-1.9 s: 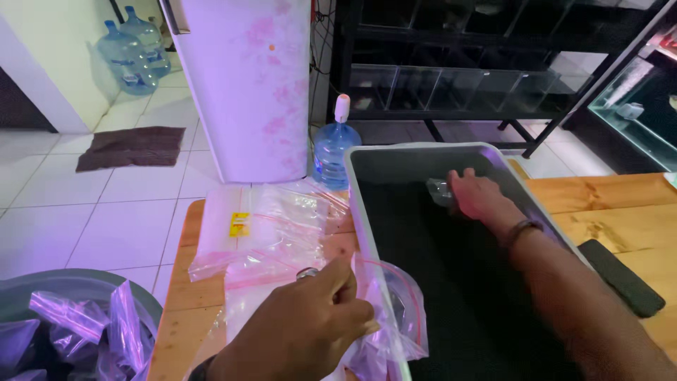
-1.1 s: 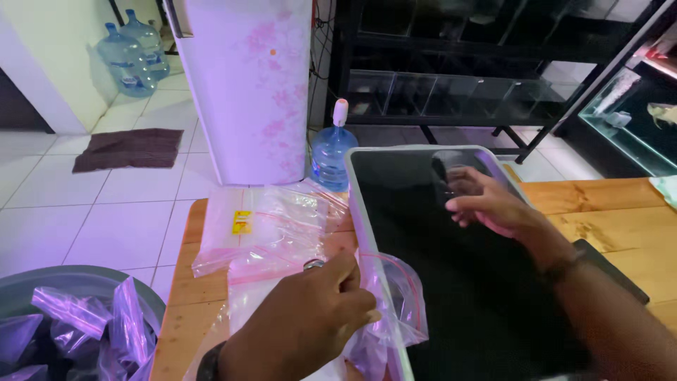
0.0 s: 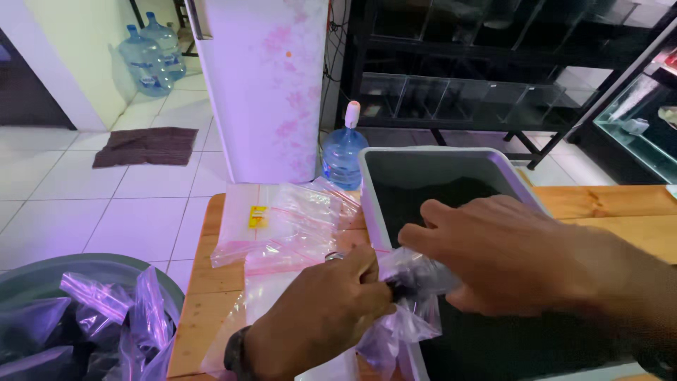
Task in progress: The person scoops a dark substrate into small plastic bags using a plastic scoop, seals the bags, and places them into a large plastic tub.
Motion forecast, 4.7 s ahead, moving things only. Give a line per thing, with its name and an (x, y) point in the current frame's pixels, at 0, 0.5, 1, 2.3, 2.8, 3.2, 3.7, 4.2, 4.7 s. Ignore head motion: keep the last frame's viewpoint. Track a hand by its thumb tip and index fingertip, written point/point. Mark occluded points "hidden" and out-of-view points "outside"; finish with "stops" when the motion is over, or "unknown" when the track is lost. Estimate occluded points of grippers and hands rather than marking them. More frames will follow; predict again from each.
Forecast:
clear plastic scoop: (421, 275) (472, 187) (436, 192) (450, 258) (431, 266) (496, 211) (435, 234) (469, 205) (470, 220)
small clear zip bag with red seal: (402, 315) (402, 306) (395, 299) (401, 316) stops
left hand: (387, 311)/(377, 303) (380, 311)/(364, 311) (377, 303)/(356, 301) (383, 315)/(370, 309) (379, 318)/(368, 313) (374, 320)/(363, 319) (376, 323)/(365, 322) stops
right hand: (452, 301)/(418, 253) (486, 214)/(478, 178) (444, 208)/(443, 190) (475, 297)/(442, 240) (456, 299)/(415, 244) (511, 231)/(504, 202) (443, 259)/(442, 238) (470, 236)/(460, 200) (490, 264)/(465, 213)

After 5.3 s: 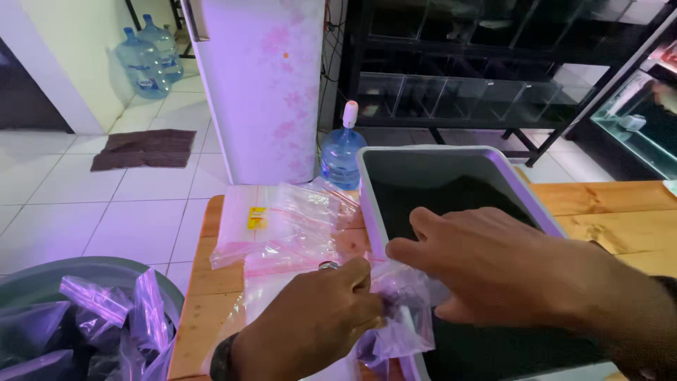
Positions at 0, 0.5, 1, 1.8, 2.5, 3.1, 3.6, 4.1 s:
clear plastic scoop: (418, 284) (477, 191) (421, 205) (470, 196) (418, 286) (465, 192) (412, 196) (436, 185)
left hand: (379, 323)/(368, 317) (365, 319)/(364, 317) (363, 317)/(355, 318) (380, 325)/(363, 320) (374, 316)/(364, 317) (368, 320)/(359, 318) (363, 320)/(353, 316) (369, 326)/(363, 318)
right hand: (442, 312)/(410, 267) (491, 215)/(484, 185) (432, 227)/(428, 205) (481, 230)/(466, 192) (446, 313)/(415, 266) (478, 217)/(472, 183) (426, 217)/(422, 200) (437, 214)/(425, 186)

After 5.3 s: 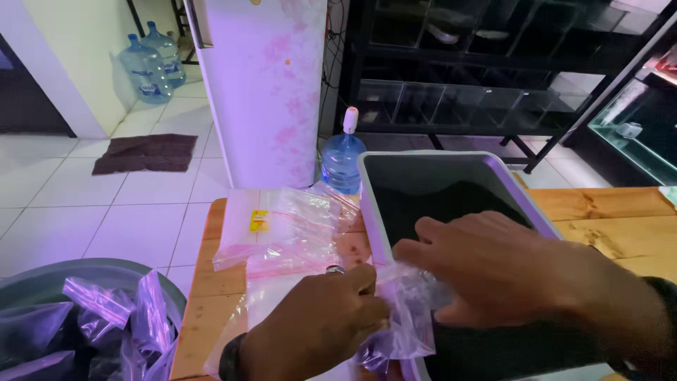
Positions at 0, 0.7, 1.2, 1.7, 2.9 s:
clear plastic scoop: (421, 286) (469, 187) (421, 203) (483, 176) (425, 291)
right hand: (441, 318)/(414, 267) (482, 198)/(483, 185) (431, 226)/(428, 211) (483, 200)/(477, 171) (453, 326)/(420, 273)

